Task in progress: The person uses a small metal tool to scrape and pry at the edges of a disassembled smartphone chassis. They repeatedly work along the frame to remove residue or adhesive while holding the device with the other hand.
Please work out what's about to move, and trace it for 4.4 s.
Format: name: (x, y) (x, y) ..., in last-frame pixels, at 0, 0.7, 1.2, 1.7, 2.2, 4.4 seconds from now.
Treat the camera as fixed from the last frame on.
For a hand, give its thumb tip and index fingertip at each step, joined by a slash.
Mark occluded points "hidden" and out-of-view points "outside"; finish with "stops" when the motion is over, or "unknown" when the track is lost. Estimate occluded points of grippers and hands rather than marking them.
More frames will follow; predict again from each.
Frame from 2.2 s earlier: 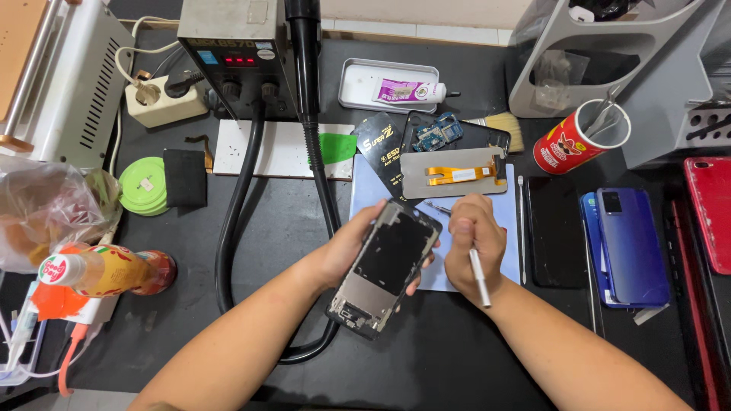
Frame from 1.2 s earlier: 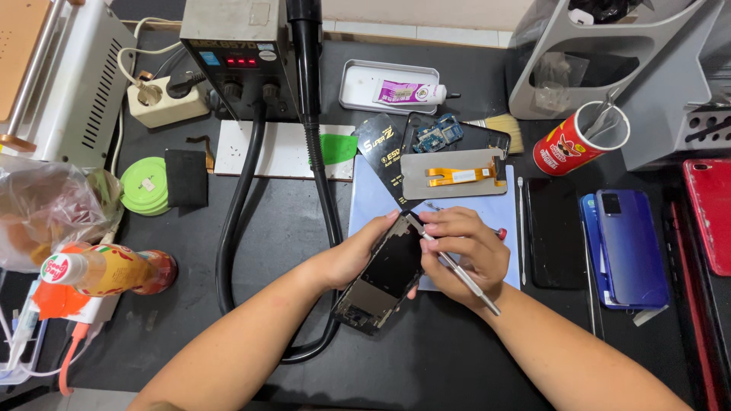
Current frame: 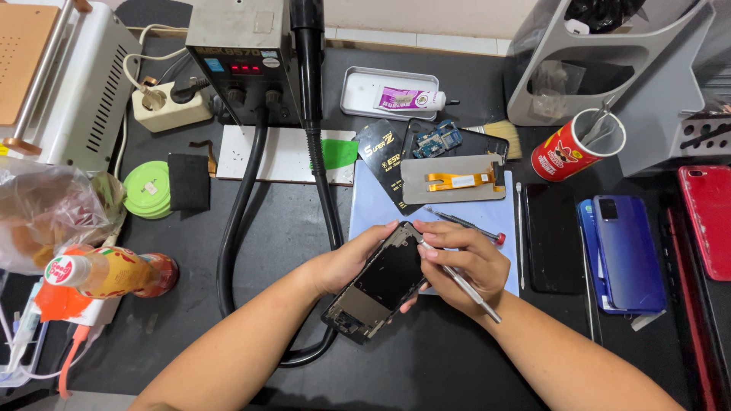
disassembled smartphone chassis: (380, 283) (381, 284) (383, 261) (377, 247) (392, 266) (398, 227)
slim metal scraping knife: (458, 279) (458, 281) (481, 276) (454, 262) (463, 241) (457, 246)
left hand: (394, 222)/(425, 282) (396, 225)/(423, 281) (373, 199)/(420, 231) (350, 187)/(407, 209) (377, 205)/(426, 237) outside
right hand: (419, 251)/(427, 251) (419, 253)/(429, 252) (445, 254)/(443, 239) (435, 240)/(443, 237) (427, 227)/(454, 217) (417, 243)/(447, 235)

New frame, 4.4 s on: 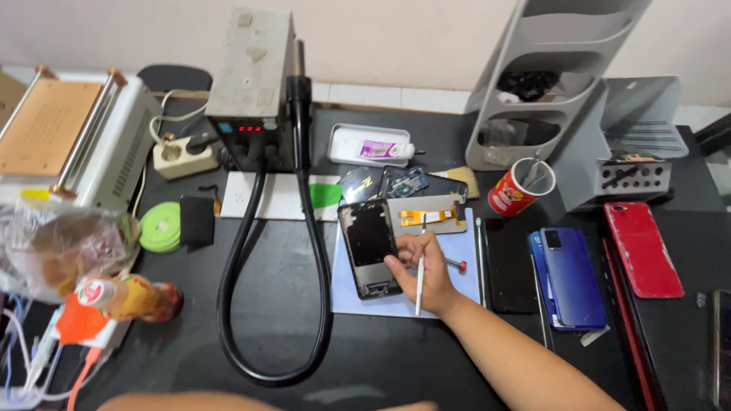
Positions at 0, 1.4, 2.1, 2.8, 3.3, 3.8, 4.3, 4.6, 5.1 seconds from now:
disassembled smartphone chassis: (372, 249) (354, 224) (362, 231) (352, 224) stops
slim metal scraping knife: (421, 265) (429, 264) (427, 259) (426, 264) (429, 267) (421, 263) (404, 269) (404, 272) (424, 277)
left hand: outside (318, 193)/(372, 189) (328, 196)/(381, 198) (311, 201)/(362, 188) (311, 197)/(362, 188) (308, 211)/(355, 188) (314, 206)/(357, 189) (310, 201)/(357, 187) (307, 198)/(357, 185)
right hand: (389, 263)/(412, 255) (413, 241)/(416, 230) (400, 248)/(415, 245) (395, 249)/(416, 251) (400, 258)/(418, 255) (393, 245)/(415, 249) (391, 251)/(402, 256) (394, 254)/(402, 258) (411, 257)/(421, 264)

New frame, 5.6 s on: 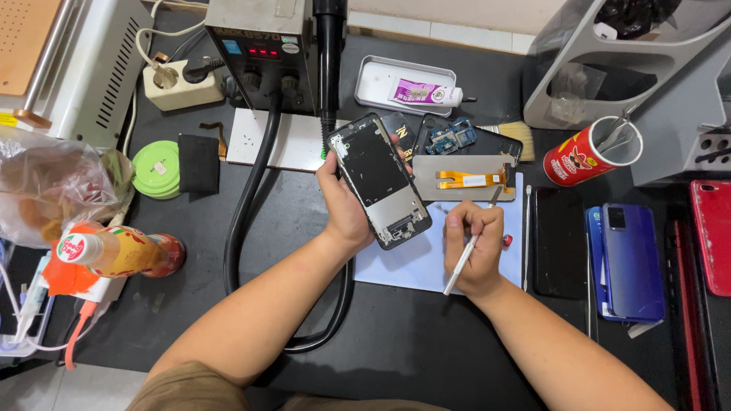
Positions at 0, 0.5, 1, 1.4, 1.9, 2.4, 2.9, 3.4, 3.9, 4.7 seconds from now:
disassembled smartphone chassis: (379, 182) (382, 183) (388, 185) (397, 194) (410, 210) (412, 248) stops
slim metal scraping knife: (472, 242) (480, 250) (491, 245) (487, 246) (467, 258) (480, 248) stops
left hand: (329, 147)/(394, 136) (336, 144)/(401, 138) (348, 141)/(417, 143) (363, 146)/(433, 157) (387, 159)/(447, 183) (426, 195)/(454, 239) stops
right hand: (449, 220)/(471, 227) (470, 234)/(471, 219) (453, 225)/(445, 203) (447, 226)/(452, 215) (441, 232)/(450, 228) (452, 220)/(463, 218) (447, 218)/(455, 214) stops

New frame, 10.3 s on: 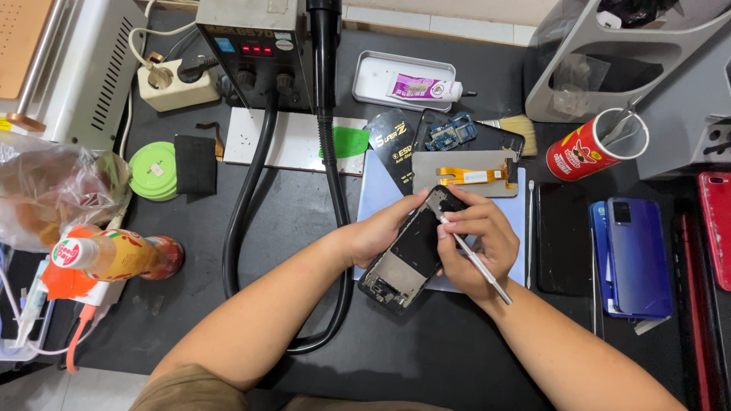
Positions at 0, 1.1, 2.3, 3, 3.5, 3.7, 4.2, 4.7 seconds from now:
left hand: (421, 191)/(451, 228) (421, 192)/(455, 231) (421, 192)/(452, 234) (422, 192)/(453, 235) (426, 194)/(453, 237) (424, 194)/(452, 237) (421, 194)/(451, 238) (422, 195)/(450, 243)

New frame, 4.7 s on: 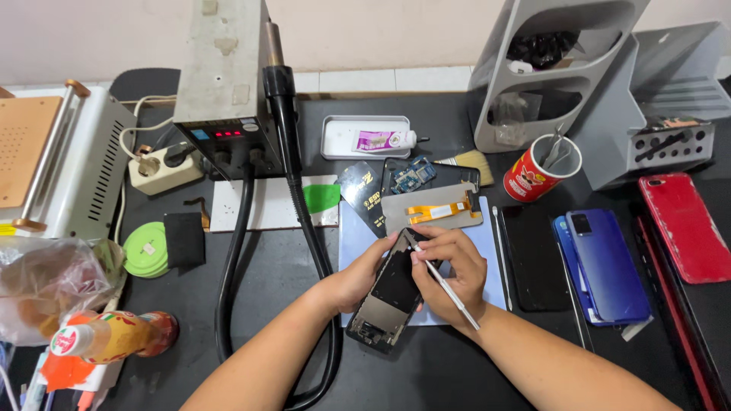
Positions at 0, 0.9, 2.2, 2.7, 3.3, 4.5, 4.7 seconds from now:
disassembled smartphone chassis: (391, 292) (390, 291) (392, 292) (391, 287) (392, 289) (387, 266) (375, 260)
slim metal scraping knife: (443, 283) (440, 282) (443, 283) (442, 278) (440, 278) (431, 291) (431, 295)
left hand: (393, 234)/(427, 276) (394, 234)/(428, 271) (393, 234)/(428, 274) (393, 233)/(428, 271) (393, 233)/(431, 271) (351, 217)/(410, 231) (328, 218)/(395, 214)
right hand: (414, 254)/(421, 253) (413, 256)/(420, 253) (414, 255)/(421, 254) (415, 255)/(422, 253) (413, 251)/(420, 249) (405, 269)/(410, 268) (404, 273)/(411, 270)

